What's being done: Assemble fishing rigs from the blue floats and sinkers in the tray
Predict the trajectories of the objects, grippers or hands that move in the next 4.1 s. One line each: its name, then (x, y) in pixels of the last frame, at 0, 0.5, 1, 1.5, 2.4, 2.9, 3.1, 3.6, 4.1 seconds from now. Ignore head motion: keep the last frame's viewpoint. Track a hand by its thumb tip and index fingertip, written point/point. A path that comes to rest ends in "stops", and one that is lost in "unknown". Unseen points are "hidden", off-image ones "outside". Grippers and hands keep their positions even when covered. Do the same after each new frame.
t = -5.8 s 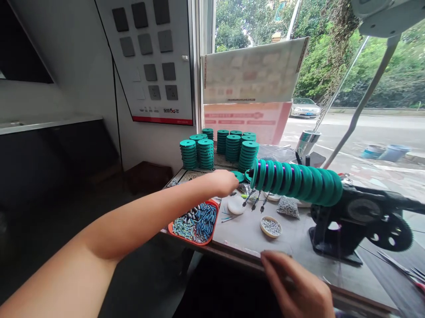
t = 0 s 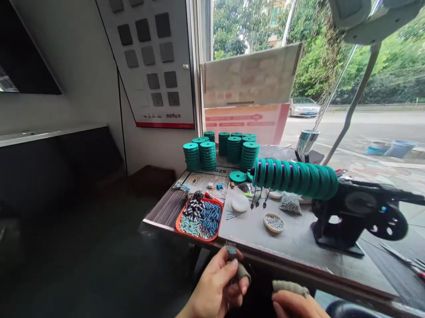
light blue bundle of small rig parts on wires: (231, 253) (217, 278) (218, 285) (226, 297) (208, 281) (215, 273) stops
left hand: (239, 255)/(241, 256) (233, 284)/(227, 290) (230, 280)/(226, 300) (234, 289)/(233, 306) (220, 276)/(225, 296) (223, 276)/(220, 286) (225, 277)/(222, 281) (227, 280)/(223, 287) (228, 278)/(223, 287)

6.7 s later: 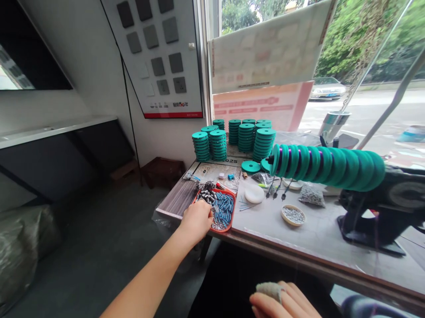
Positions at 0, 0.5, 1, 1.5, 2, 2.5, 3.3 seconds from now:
light blue bundle of small rig parts on wires: hidden (207, 239) (211, 259) (213, 261) (217, 267) (217, 268) (234, 296)
left hand: (210, 217)/(211, 221) (228, 251)/(220, 251) (237, 271)/(226, 259) (239, 272)/(228, 261) (242, 274)/(229, 261) (241, 275)/(230, 262) (252, 297)/(245, 272)

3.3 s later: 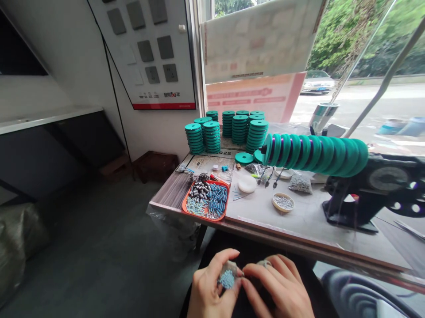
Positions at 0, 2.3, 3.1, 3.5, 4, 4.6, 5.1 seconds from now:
light blue bundle of small rig parts on wires: (227, 279) (193, 257) (217, 256) (217, 257) (222, 264) (231, 282) (221, 267)
left hand: (244, 278)/(238, 257) (227, 257)/(218, 268) (229, 260)/(225, 265) (231, 259)/(227, 269) (231, 264)/(227, 272) (240, 275)/(234, 284) (234, 266)/(234, 278)
right hand: (252, 273)/(248, 276) (239, 273)/(236, 274) (247, 278)/(245, 288) (249, 279)/(245, 288) (247, 279)/(245, 290) (251, 275)/(247, 283) (244, 279)/(238, 268)

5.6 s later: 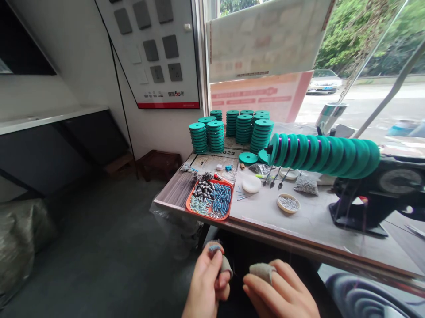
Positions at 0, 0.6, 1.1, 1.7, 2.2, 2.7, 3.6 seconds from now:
light blue bundle of small rig parts on wires: (214, 249) (218, 256) (223, 263) (225, 270) (220, 258) stops
left hand: (220, 249)/(219, 251) (230, 263)/(228, 268) (235, 266)/(230, 273) (235, 268)/(236, 288) (227, 257)/(223, 269) (233, 263)/(228, 274) (232, 268)/(230, 271)

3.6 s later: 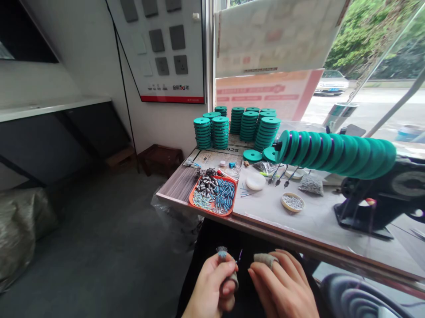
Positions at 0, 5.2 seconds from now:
light blue bundle of small rig parts on wires: (222, 254) (209, 194)
left hand: (235, 262)/(232, 264) (223, 204)/(222, 203)
right hand: (259, 270)/(253, 275) (268, 258)/(264, 262)

